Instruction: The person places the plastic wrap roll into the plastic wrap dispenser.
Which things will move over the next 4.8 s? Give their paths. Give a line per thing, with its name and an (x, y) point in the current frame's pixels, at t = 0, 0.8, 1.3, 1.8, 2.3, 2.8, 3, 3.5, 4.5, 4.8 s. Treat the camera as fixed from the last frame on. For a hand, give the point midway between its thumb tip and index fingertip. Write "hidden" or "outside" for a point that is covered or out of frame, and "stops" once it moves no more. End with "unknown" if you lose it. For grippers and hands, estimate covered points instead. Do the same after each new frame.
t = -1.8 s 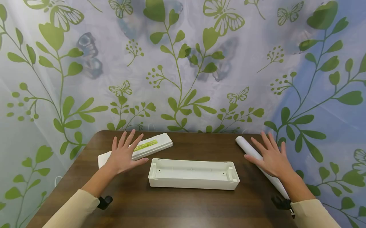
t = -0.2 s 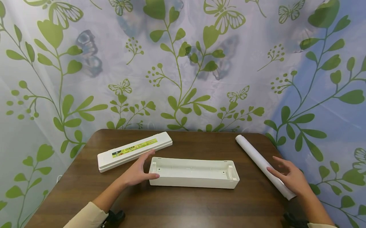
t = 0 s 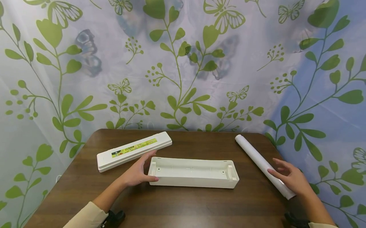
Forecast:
white plastic wrap roll: (262, 164) (262, 164) (263, 165) (262, 164) (262, 164) (259, 165) (258, 165) (254, 164) (245, 157) (239, 157)
right hand: (275, 165) (274, 171) (274, 172) (273, 172) (273, 172) (270, 172) (268, 172) (264, 171) (257, 163) (251, 164)

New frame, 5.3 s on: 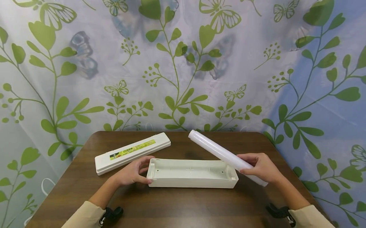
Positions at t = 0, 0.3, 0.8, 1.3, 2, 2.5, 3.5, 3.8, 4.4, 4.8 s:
white plastic wrap roll: (228, 158) (222, 158) (213, 158) (208, 159) (200, 163) (194, 164) (193, 170) stops
right hand: (241, 165) (236, 165) (228, 165) (224, 165) (217, 166) (212, 167) (209, 171) stops

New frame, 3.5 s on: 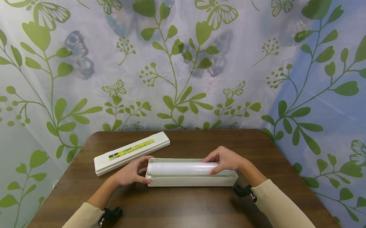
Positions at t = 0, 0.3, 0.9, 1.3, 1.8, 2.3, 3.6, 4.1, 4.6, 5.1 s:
right hand: (208, 170) (208, 170) (208, 170) (209, 171) (209, 171) (211, 169) (232, 162) (236, 162) (236, 165) (234, 168)

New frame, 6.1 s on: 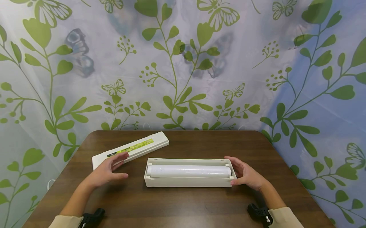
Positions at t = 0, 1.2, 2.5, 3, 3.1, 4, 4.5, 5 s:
left hand: (130, 164) (111, 157) (106, 162) stops

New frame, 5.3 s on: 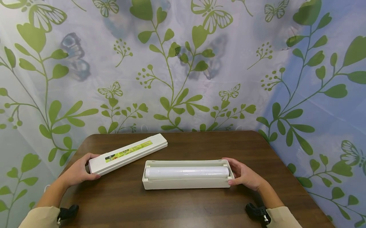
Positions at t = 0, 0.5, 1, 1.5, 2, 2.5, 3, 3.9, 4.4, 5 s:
white dispenser lid with green label: (129, 155) (131, 154) (133, 153) (137, 149) (144, 147) (149, 144) (153, 142) (162, 145) (166, 147) (173, 154)
left hand: (102, 166) (105, 166) (107, 164) (110, 163) (115, 160) (120, 154) (124, 151) (131, 154) (134, 155) (139, 160)

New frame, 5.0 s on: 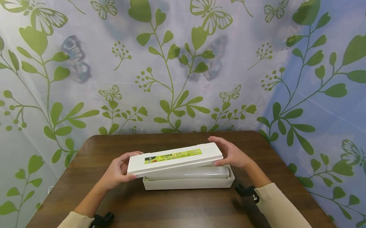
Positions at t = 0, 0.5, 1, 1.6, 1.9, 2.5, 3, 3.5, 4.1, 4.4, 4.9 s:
white dispenser lid with green label: (175, 159) (177, 161) (179, 160) (182, 159) (185, 160) (188, 165) (189, 166) stops
left hand: (140, 166) (142, 167) (144, 164) (147, 162) (148, 162) (151, 166) (153, 167) stops
right hand: (214, 151) (215, 156) (217, 156) (221, 157) (223, 159) (226, 163) (227, 165) stops

